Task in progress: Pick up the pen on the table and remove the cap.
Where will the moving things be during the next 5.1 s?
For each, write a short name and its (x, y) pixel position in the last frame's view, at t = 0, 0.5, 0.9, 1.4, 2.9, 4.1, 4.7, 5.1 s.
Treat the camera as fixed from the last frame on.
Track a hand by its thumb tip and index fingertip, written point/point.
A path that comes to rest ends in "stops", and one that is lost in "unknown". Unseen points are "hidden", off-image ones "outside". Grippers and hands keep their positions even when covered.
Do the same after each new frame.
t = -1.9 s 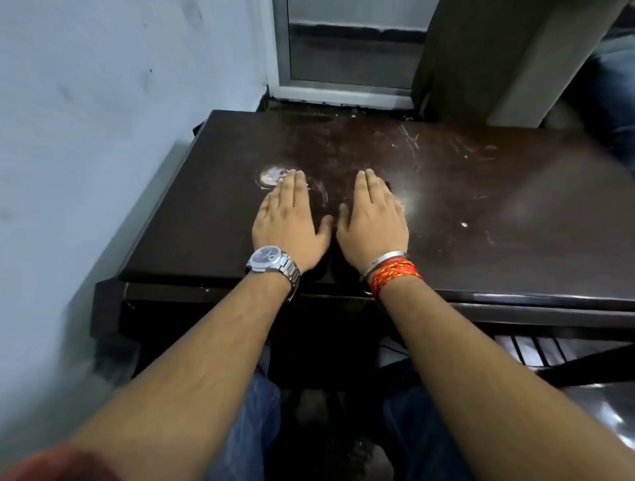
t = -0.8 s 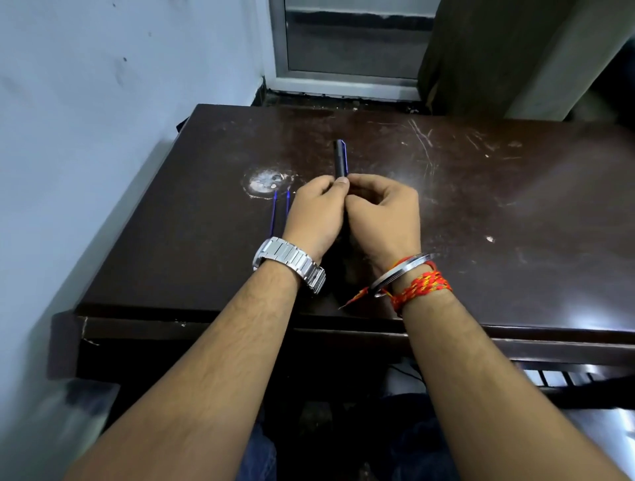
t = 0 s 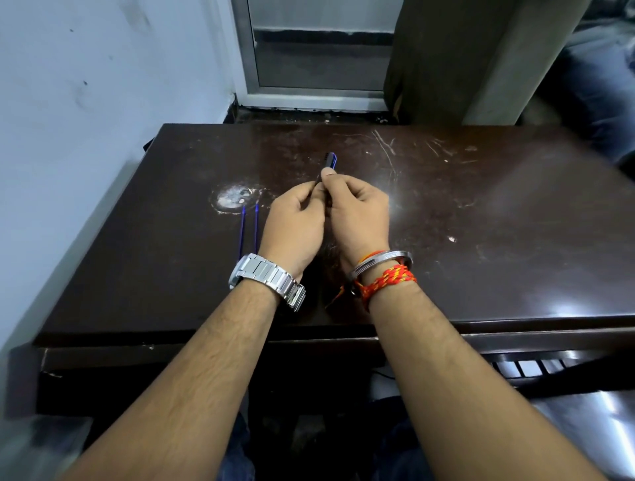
black pen barrel: (325, 201) (288, 209) (306, 229) (314, 220) (310, 224) (309, 226) (312, 226) (316, 227)
black pen cap with blue clip: (329, 165) (339, 197) hidden hidden hidden hidden hidden hidden
black pen grip section with blue tip: hidden (288, 189) (305, 197) (314, 191) (311, 192) (312, 193) (317, 192) (337, 178)
left hand: (323, 182)/(341, 189) (295, 211)/(304, 218) (314, 219)/(314, 218) (316, 219)/(315, 221) (318, 223)/(312, 219) (317, 223)/(311, 219) (321, 221)/(318, 220) (327, 226)/(323, 226)
right hand: (324, 174)/(313, 191) (336, 190)/(337, 206) (338, 202)/(350, 214) (300, 198)/(313, 205) (313, 196)/(319, 185) (308, 186)/(315, 193) (311, 190)/(341, 179) (342, 177)/(355, 170)

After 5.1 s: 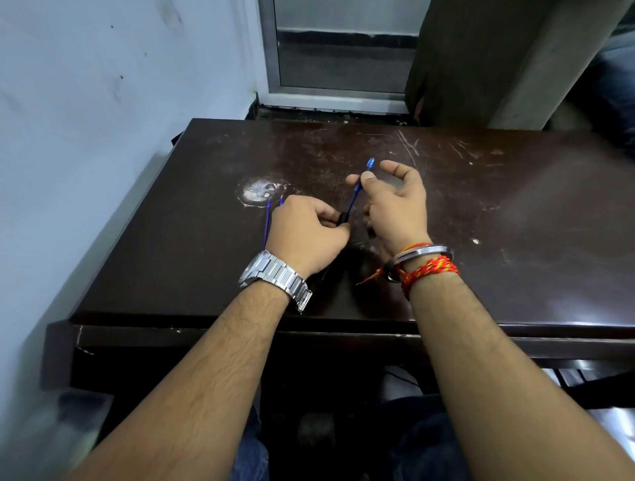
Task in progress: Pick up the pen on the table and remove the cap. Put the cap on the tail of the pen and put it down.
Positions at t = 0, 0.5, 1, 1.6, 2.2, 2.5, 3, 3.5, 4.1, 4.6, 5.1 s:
black pen barrel: (341, 222) (319, 229) (323, 227) (328, 221) (325, 216) (323, 214) (321, 214) (318, 215) (318, 216) (322, 207) (330, 213)
black pen grip section with blue tip: (364, 175) (362, 198) (355, 211) (359, 215) (365, 220) stops
blue ink refill: (351, 203) (331, 195) (331, 197) (333, 197) (379, 180) (363, 183) (382, 192) (380, 226) (395, 207) stops
black pen with blue tip: hidden hidden hidden hidden (389, 233) (389, 233) (389, 233) (389, 233) (405, 222) hidden hidden
black pen cap with blue clip: hidden hidden hidden hidden (386, 205) (386, 205) (386, 205) (386, 205) (401, 199) (404, 191) (404, 191)
left hand: (352, 222)/(348, 222) (333, 217)/(327, 223) (333, 219)/(329, 225) (337, 218)/(333, 225) (337, 218)/(329, 236) (353, 210)/(348, 222) (352, 211)/(339, 224) (343, 213)/(336, 225) (339, 215)/(335, 227) (330, 206)/(337, 221) (344, 212)/(345, 221)
right hand: (368, 174)/(382, 167) (360, 202)/(363, 201) (359, 210)/(361, 209) (345, 177)/(347, 211) (392, 160)/(383, 172) (368, 171)/(359, 185) (378, 199)/(378, 201) (394, 214)/(399, 215) (396, 205)/(407, 212) (362, 212)/(378, 213) (359, 217)/(369, 214)

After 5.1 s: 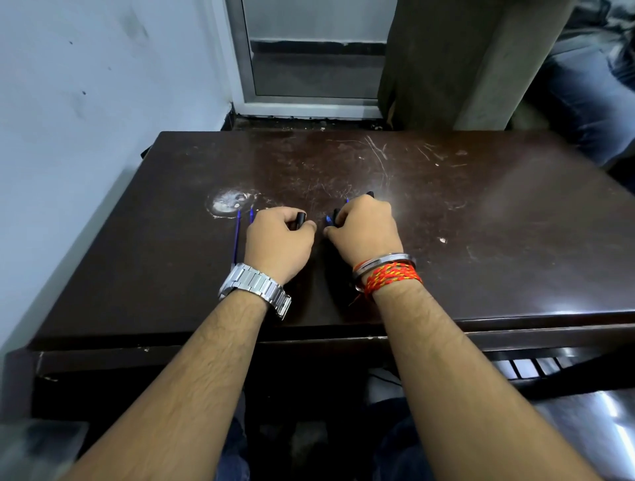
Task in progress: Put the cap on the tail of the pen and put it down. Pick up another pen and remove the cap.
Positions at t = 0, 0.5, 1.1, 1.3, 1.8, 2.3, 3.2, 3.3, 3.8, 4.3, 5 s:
black pen barrel: (299, 221) (268, 216) (253, 224) (262, 222) (285, 217) (299, 221) (284, 206) (285, 206) (296, 217) (306, 228) (301, 221)
black pen grip section with blue tip: (329, 220) (329, 220) (329, 220) (329, 220) (329, 220) (329, 220) (323, 197) (322, 195) (319, 183) (335, 159) (312, 174)
blue ink refill: (252, 214) (250, 214) (247, 215) (264, 220) (308, 216) (333, 172) (288, 178) (289, 178) (301, 190) (315, 201) (308, 200)
left hand: (312, 219)/(313, 228) (272, 222)/(273, 231) (253, 237)/(244, 235) (261, 233)/(255, 237) (304, 220)/(303, 231) (307, 227)/(319, 227) (298, 204)/(297, 198) (300, 205)/(298, 200) (310, 221)/(308, 215) (320, 235)/(320, 225) (317, 226)/(315, 219)
right hand: (329, 223)/(339, 220) (325, 216)/(336, 227) (311, 217)/(317, 226) (306, 211)/(310, 224) (303, 204)/(305, 219) (338, 162)/(331, 169) (325, 222)/(324, 224) (324, 224)/(326, 225) (325, 192)/(320, 192) (336, 169)/(336, 164) (314, 182)/(313, 180)

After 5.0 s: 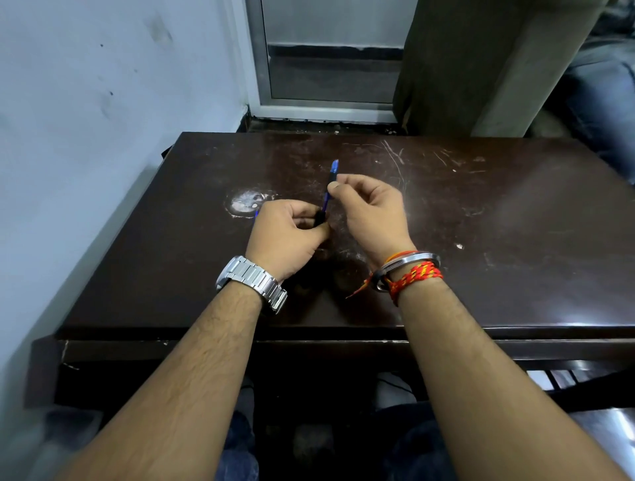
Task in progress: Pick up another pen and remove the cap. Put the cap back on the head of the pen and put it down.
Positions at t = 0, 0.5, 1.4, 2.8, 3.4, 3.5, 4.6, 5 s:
black pen barrel: (319, 222) (315, 221) (326, 235) (328, 235) (324, 236) (325, 236) (320, 233) (328, 233)
black pen cap with blue clip: hidden hidden hidden hidden hidden hidden (347, 229) (354, 179)
black pen grip section with blue tip: (332, 177) (323, 186) (332, 186) (332, 185) (330, 186) (331, 186) (323, 199) (334, 207)
left hand: (334, 228)/(332, 221) (335, 226)/(330, 219) (335, 226)/(334, 212) (340, 223)/(329, 218) (336, 223)/(331, 215) (336, 223)/(330, 216) (331, 231)/(318, 225) (335, 239)/(329, 232)
right hand: (333, 185)/(332, 182) (317, 195)/(332, 188) (321, 194)/(328, 187) (321, 193)/(327, 188) (320, 195)/(323, 190) (320, 196)/(324, 191) (348, 228)/(354, 232) (357, 170)/(348, 177)

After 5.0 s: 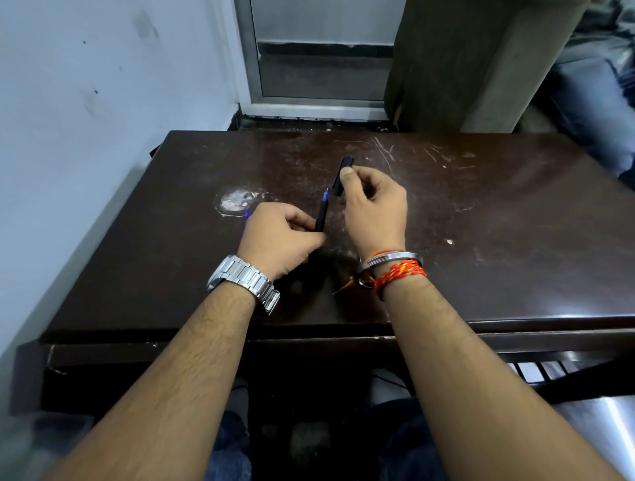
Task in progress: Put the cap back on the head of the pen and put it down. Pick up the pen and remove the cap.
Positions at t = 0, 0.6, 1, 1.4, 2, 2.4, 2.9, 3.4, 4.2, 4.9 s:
black pen barrel: (319, 230) (317, 229) (315, 228) (314, 236) (311, 235) (311, 242) (275, 241) (267, 241) hidden hidden
black pen cap with blue clip: (342, 176) (326, 185) (322, 183) (326, 184) (325, 187) (320, 197) (276, 215) (265, 216) hidden hidden
black pen with blue tip: hidden hidden hidden hidden hidden (382, 221) (378, 215) (375, 209) (371, 210) (279, 206)
black pen cap with blue clip: (377, 200) (377, 200) (377, 200) (377, 200) (377, 200) (377, 200) (377, 200) (374, 199) (366, 191) (274, 179)
left hand: (325, 236)/(319, 230) (326, 229)/(319, 222) (327, 225)/(313, 218) (333, 231)/(316, 221) (328, 230)/(319, 222) (314, 236)/(316, 229) (277, 238)/(272, 236) (286, 232)/(264, 236) (295, 220)/(278, 222) (281, 181)/(291, 197)
right hand: (346, 167)/(337, 174) (328, 178)/(323, 190) (314, 186)/(325, 162) (326, 189)/(325, 161) (320, 192)/(325, 167) (311, 200)/(317, 175) (319, 201)/(323, 197) (367, 223)/(362, 223) (371, 214)/(369, 215) (293, 227)/(278, 227)

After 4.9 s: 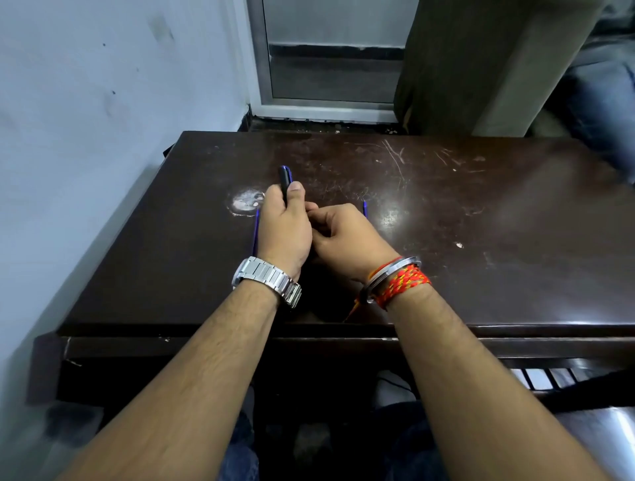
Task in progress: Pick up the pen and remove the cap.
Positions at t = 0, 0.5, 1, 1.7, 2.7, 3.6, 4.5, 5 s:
black pen with blue tip: (291, 206) (291, 205) (286, 208) (317, 207) (330, 210) (332, 214) (328, 217) (341, 219)
black pen cap with blue clip: (286, 180) (286, 174) (280, 177) (298, 200) (312, 218) (316, 221) (314, 222) hidden
left hand: (292, 182)/(302, 198) (292, 175)/(303, 192) (287, 170)/(293, 193) (332, 194)/(325, 205) (331, 209)/(315, 237) (330, 213)/(320, 238) (333, 214)/(325, 238) (322, 216)/(309, 229)
right hand: (303, 228)/(288, 227) (301, 235)/(295, 240) (303, 240)/(300, 250) (307, 226)/(312, 230) (329, 187)/(321, 200) (322, 189)/(336, 185) (324, 182)/(346, 174) (339, 189)/(347, 182)

